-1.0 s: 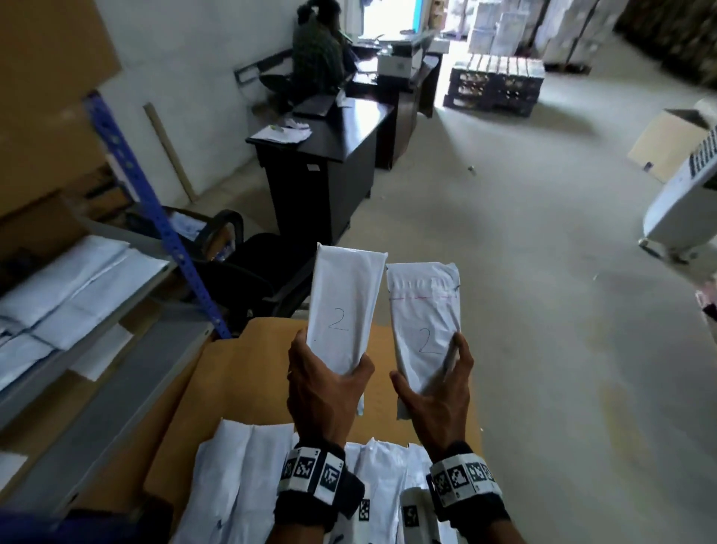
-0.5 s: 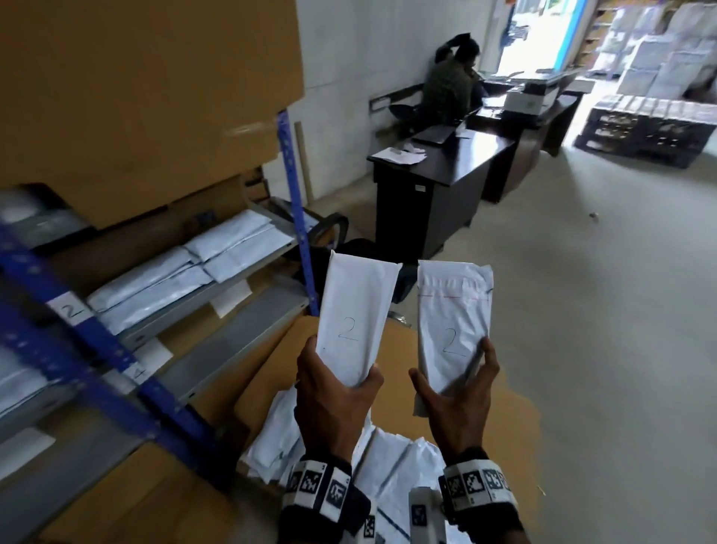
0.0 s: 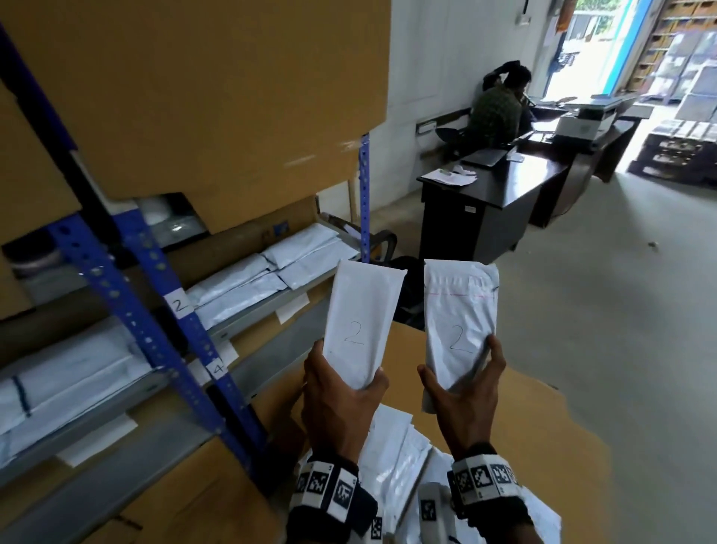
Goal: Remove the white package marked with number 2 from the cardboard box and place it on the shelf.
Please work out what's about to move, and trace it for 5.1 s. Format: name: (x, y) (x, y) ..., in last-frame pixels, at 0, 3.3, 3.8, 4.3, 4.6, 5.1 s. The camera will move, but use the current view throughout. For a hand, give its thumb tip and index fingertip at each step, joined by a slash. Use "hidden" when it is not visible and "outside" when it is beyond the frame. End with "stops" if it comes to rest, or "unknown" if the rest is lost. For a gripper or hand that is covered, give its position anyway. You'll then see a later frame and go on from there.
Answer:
smooth white package marked 2: (357, 328) hidden hidden (251, 274) (248, 272) (218, 275)
wrinkled white package marked 2: (459, 328) hidden hidden (320, 237) (319, 230) (295, 243)

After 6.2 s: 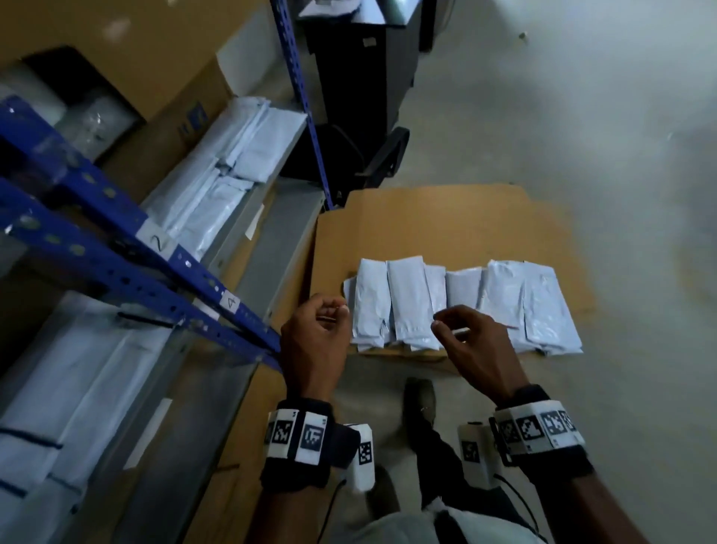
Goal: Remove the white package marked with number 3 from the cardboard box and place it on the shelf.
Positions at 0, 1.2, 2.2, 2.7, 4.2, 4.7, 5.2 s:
matte white package marked 3: (372, 301) (372, 301) (372, 301) (371, 300) (370, 263) (362, 283) (287, 408)
glossy white package marked 3: (411, 301) (411, 301) (411, 301) (424, 308) (449, 273) (449, 271) (370, 319)
left hand: (343, 306)/(345, 305) (371, 297)/(377, 293) (363, 307)/(359, 311) (377, 295)/(354, 286) (384, 282)/(350, 254) (385, 316)/(335, 286) (326, 456)/(251, 440)
right hand: (435, 322)/(434, 321) (456, 310)/(454, 309) (428, 307)/(432, 310) (431, 301)/(446, 295) (425, 288)/(456, 263) (430, 305)/(461, 271) (361, 386)/(383, 335)

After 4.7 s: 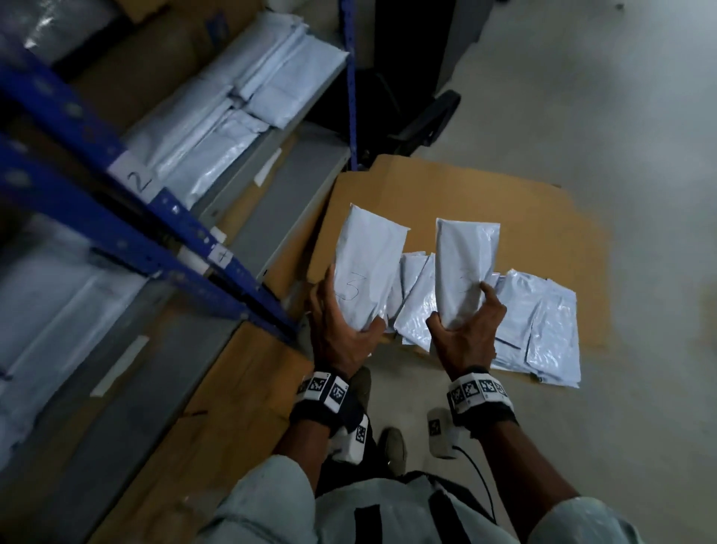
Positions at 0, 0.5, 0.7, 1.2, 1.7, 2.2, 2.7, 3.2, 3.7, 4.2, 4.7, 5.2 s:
matte white package marked 3: (365, 271) (246, 406) (172, 478) outside (90, 474) (93, 467) (95, 465) (96, 463) (95, 457) (93, 456) (95, 454) (75, 477)
glossy white package marked 3: (464, 275) (359, 323) (307, 350) (216, 441) (194, 369) (185, 367) (170, 364) (178, 359) (177, 355) stops
left hand: (382, 319)/(333, 272) (283, 460)/(206, 426) (212, 531)/(127, 502) outside (108, 510)/(87, 473) (98, 514)/(91, 479) (106, 486)/(96, 465) (108, 472)/(89, 459) (116, 459)/(95, 447) (110, 463)/(78, 456) (108, 466)/(80, 458) (94, 477)/(93, 470)
right hand: (435, 315)/(479, 285) (339, 385)/(375, 337) (292, 417)/(321, 367) (191, 506)/(221, 454) (171, 414)/(202, 384) (184, 400)/(176, 379) (152, 390)/(155, 362) (167, 375)/(175, 338) (168, 369)/(179, 331) (162, 372)/(177, 332) (158, 376)/(170, 337) (174, 407)/(178, 399)

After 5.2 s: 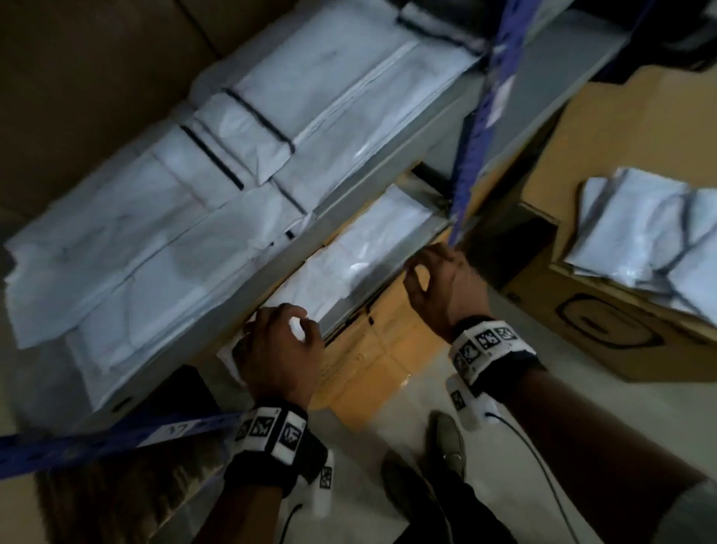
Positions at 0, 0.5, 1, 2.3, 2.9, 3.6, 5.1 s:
red-lined white package marked 3: (630, 224) (630, 224) (630, 224) (630, 224) (629, 218) (639, 204) outside
left hand: (308, 326)/(308, 318) (545, 288)/(547, 290) outside outside/(716, 141) (663, 233)/(610, 190) (683, 227)/(630, 179) outside
right hand: (409, 275)/(408, 271) outside outside outside outside outside outside

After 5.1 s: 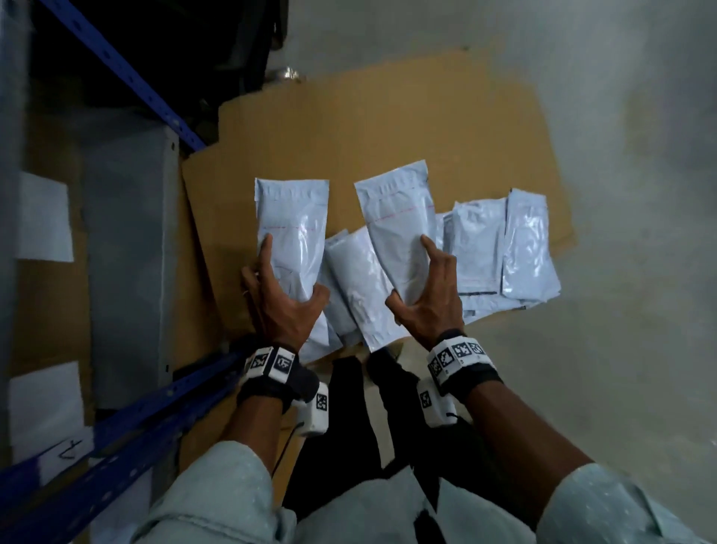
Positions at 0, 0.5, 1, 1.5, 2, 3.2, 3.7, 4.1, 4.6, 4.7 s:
red-lined white package marked 3: (294, 258) (263, 212) (247, 414) outside outside outside outside outside stops
red-lined white package marked 3: (401, 236) (500, 169) (533, 212) (451, 392) outside outside outside outside (111, 535) (111, 534)
left hand: (322, 290)/(271, 239) (330, 274)/(210, 202) (354, 419)/(157, 429) outside outside outside outside outside outside outside
right hand: (391, 293)/(425, 237) (453, 264)/(529, 183) (491, 314)/(572, 215) (427, 466)/(490, 382) outside outside outside/(132, 531) outside outside/(79, 526) outside/(78, 524)

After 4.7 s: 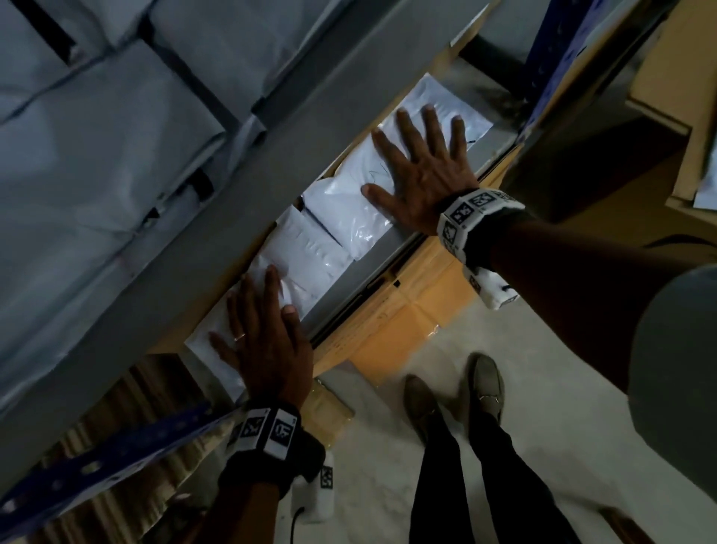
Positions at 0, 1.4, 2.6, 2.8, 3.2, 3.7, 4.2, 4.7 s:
left hand: (287, 309)/(272, 274) (287, 303)/(239, 309) (280, 285)/(279, 277) (279, 285)/(279, 276) (287, 284)/(281, 258) (280, 282)/(263, 269) (285, 291)/(262, 268) (281, 292)/(277, 285)
right hand: (364, 182)/(379, 127) (362, 176)/(399, 111) (365, 189)/(354, 191) (361, 197)/(355, 200) (357, 214)/(334, 196) (376, 167)/(371, 154) (374, 171)/(375, 133) (414, 189)/(406, 171)

